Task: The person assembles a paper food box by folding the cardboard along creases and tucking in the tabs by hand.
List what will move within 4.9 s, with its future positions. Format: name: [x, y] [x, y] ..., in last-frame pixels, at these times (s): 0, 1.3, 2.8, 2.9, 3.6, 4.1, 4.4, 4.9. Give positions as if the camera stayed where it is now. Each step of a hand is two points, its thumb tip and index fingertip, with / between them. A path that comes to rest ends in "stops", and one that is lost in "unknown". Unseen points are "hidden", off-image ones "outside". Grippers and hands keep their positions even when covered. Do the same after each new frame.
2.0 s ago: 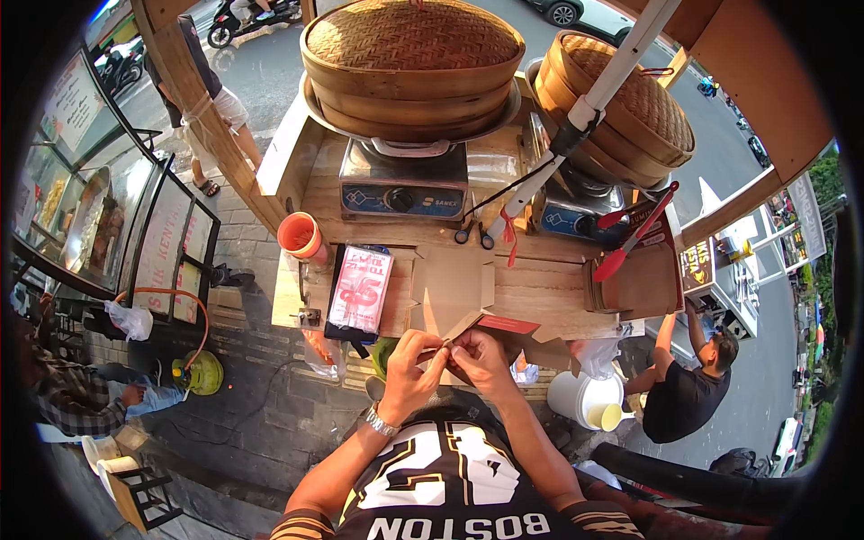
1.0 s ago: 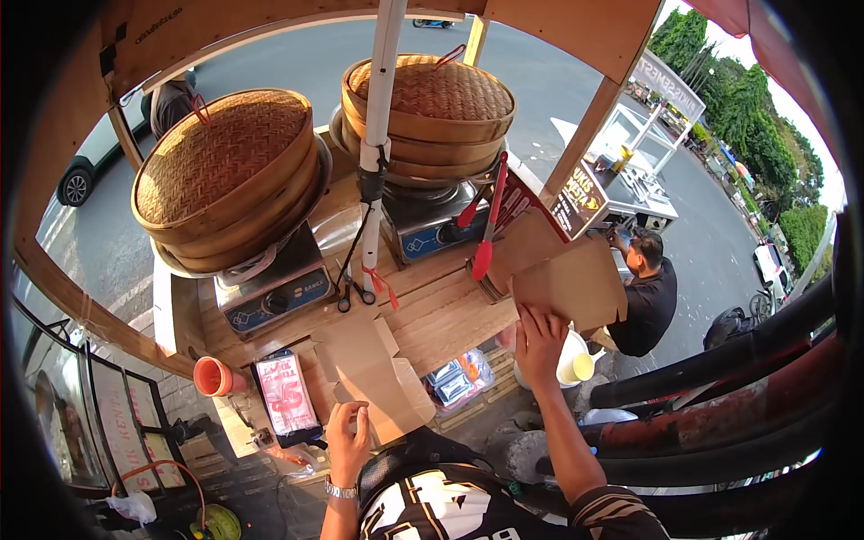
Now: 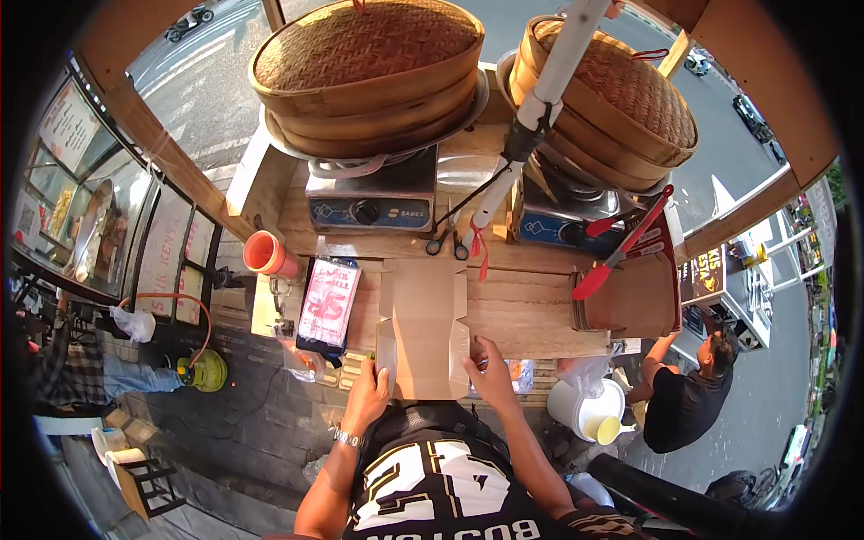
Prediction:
brown paper food box with red print: [423, 328] [437, 333] [368, 389] [364, 390] [358, 394] [384, 387] [412, 344] [412, 330]
left hand: [385, 369]/[377, 369] [401, 373]/[398, 366] [415, 393]/[416, 373] [414, 392]/[415, 378] [361, 381]/[398, 365] [424, 398]/[426, 368] [445, 399]/[437, 384] [422, 367]/[425, 377]
right hand: [466, 360]/[478, 340] [493, 355]/[498, 353] [438, 378]/[444, 379] [434, 379]/[440, 380] [437, 389]/[438, 380] [442, 384]/[453, 367] [452, 350]/[462, 348] [441, 368]/[447, 375]

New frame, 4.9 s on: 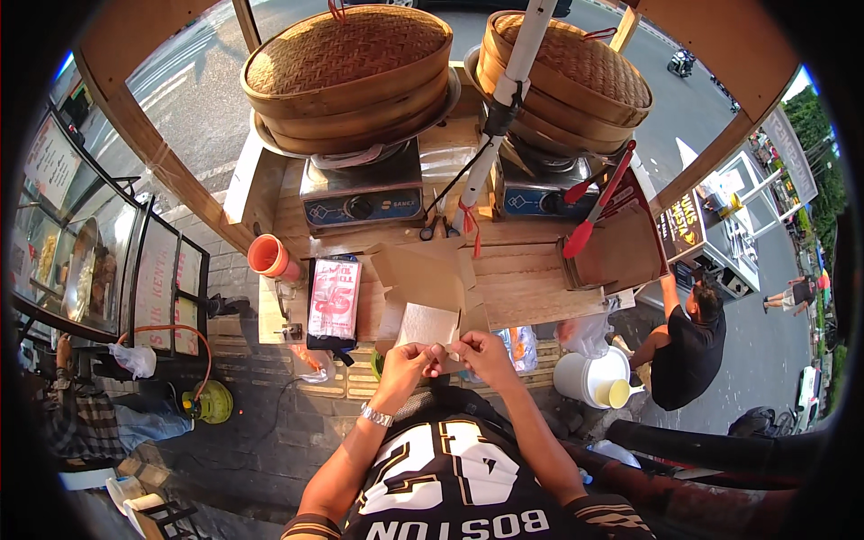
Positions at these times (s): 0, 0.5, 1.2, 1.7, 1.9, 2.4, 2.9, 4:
brown paper food box with red print: [423, 305] [410, 316] [400, 324] [421, 343] [447, 316] [451, 339] [454, 333] [504, 345]
left hand: [434, 347]/[438, 357] [439, 352]/[444, 353] [444, 356]/[446, 357] [440, 345]/[444, 349] [403, 343]/[389, 354] [422, 358]/[419, 346] [418, 351]/[408, 344] [446, 369]/[441, 369]
right hand: [453, 344]/[458, 352] [450, 350]/[457, 353] [452, 356]/[457, 361] [471, 347]/[478, 343] [479, 344]/[483, 339] [483, 348]/[488, 344] [456, 354]/[466, 347] [464, 367]/[464, 357]

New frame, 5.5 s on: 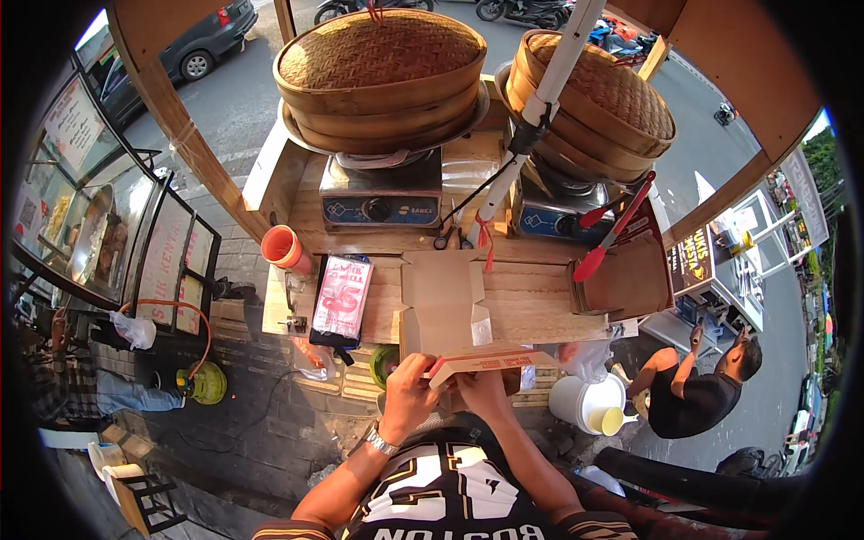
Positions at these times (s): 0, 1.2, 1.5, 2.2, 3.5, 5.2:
brown paper food box with red print: [486, 367] [459, 322] [464, 326] [502, 355] [642, 279] [629, 281]
brown paper food box with red print: [444, 305] [444, 305] [444, 305] [444, 305] [444, 305] [445, 325]
left hand: [441, 375]/[436, 362] [421, 356]/[417, 354] [427, 358]/[422, 358] [435, 365]/[433, 360] [396, 358]/[387, 345] [411, 362]/[417, 364]
right hand: [450, 369]/[450, 362] [441, 369]/[440, 358] [442, 370]/[441, 364] [444, 360]/[444, 363] [579, 297]/[585, 289] [479, 336]/[486, 334]

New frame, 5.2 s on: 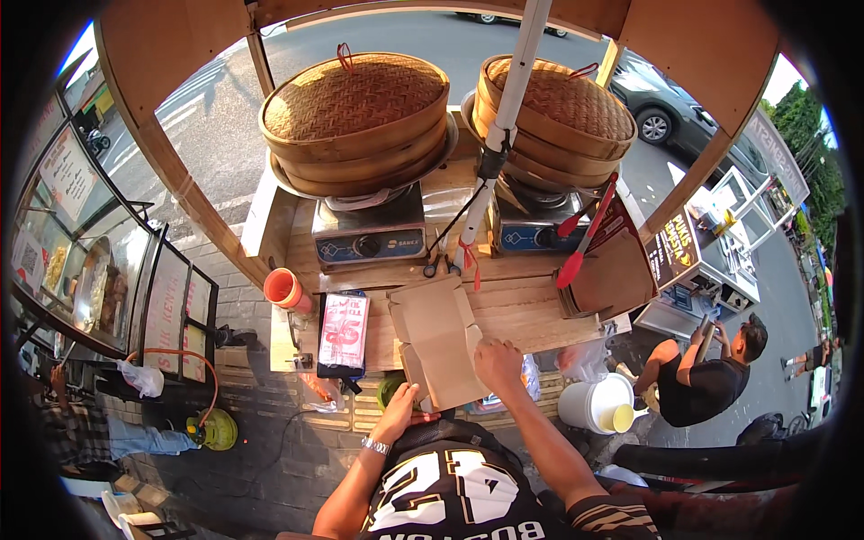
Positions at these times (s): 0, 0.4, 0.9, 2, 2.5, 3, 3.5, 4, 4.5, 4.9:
brown paper food box with red print: [440, 342] [437, 336] [436, 337] [389, 383] [389, 369] [386, 380] [387, 368] [427, 343] [436, 337] [434, 333]
left hand: [416, 385]/[422, 387] [409, 381]/[419, 382] [423, 357]/[415, 362] [433, 391]/[430, 376] [433, 389]/[432, 378] [433, 392]/[432, 378] [436, 378]/[443, 378] [467, 403]/[453, 393] [464, 410]/[453, 403] [447, 397]/[445, 403]
right hand: [477, 353]/[483, 350] [476, 348]/[481, 346] [474, 358]/[476, 350] [452, 378]/[460, 381] [445, 380]/[449, 376] [452, 382]/[454, 375] [445, 389]/[451, 376] [461, 357]/[468, 358] [464, 366]/[468, 381] [460, 372]/[464, 381]

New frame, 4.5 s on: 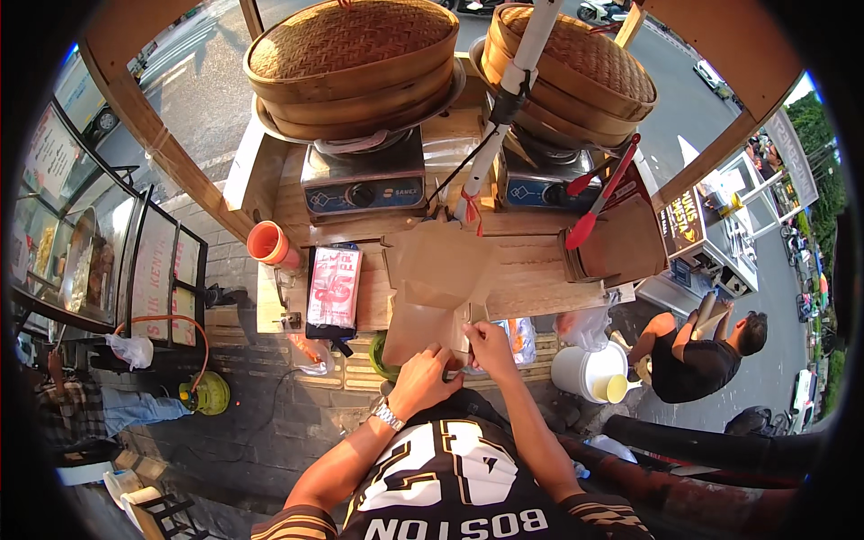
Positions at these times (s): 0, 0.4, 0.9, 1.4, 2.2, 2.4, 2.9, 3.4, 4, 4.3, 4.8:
brown paper food box with red print: [436, 297] [432, 294] [426, 288] [406, 298] [398, 302] [444, 313] [442, 298] [449, 320] [485, 322] [491, 328] [498, 340]
left hand: [461, 375]/[450, 367] [444, 360]/[442, 366] [438, 345]/[438, 352] [444, 347]/[444, 352] [444, 337]/[449, 339] [425, 347]/[424, 341] [399, 333]/[399, 330] [421, 339]/[418, 328] [426, 341]/[425, 339] stops
right hand: [462, 327]/[465, 343] [458, 333]/[462, 343] [456, 338]/[463, 344] [449, 342]/[457, 347] [455, 343]/[464, 338] [474, 338]/[483, 334] [481, 332]/[489, 329] [441, 324]/[443, 324] [443, 342]/[448, 329] [445, 344]/[452, 333] [452, 351]/[452, 340]

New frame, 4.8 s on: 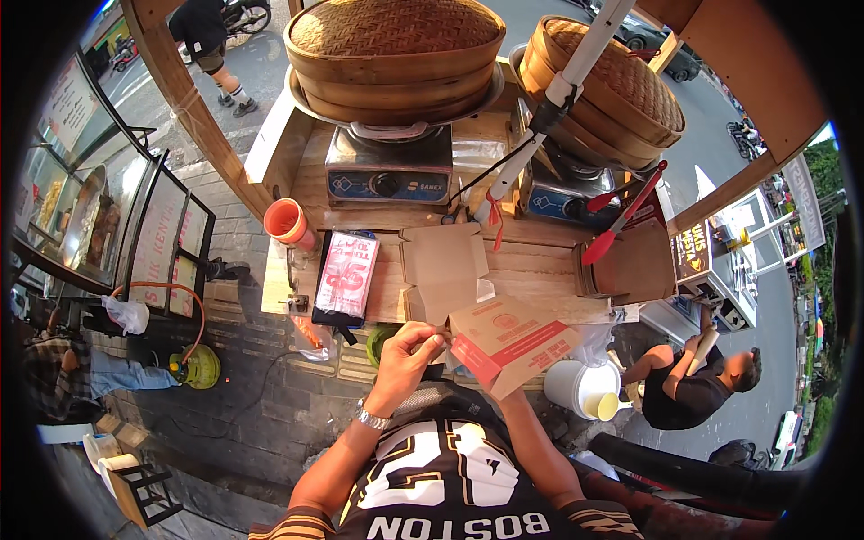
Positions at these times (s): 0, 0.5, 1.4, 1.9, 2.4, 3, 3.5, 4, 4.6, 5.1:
brown paper food box with red print: [508, 346] [505, 322] [505, 349] [448, 312] [463, 301] [499, 355] [494, 355] [490, 354] [487, 347] [491, 318]
left hand: [441, 340]/[440, 340] [446, 343]/[445, 340] [450, 354]/[446, 345] [416, 333]/[416, 331] [425, 341]/[423, 340] [429, 341]/[429, 336] stops
right hand: [460, 351]/[461, 340] [466, 343]/[473, 333] [464, 359]/[462, 339] [444, 366]/[451, 360] [443, 346]/[445, 341] [442, 348]/[441, 329] [447, 338]/[448, 332] stops

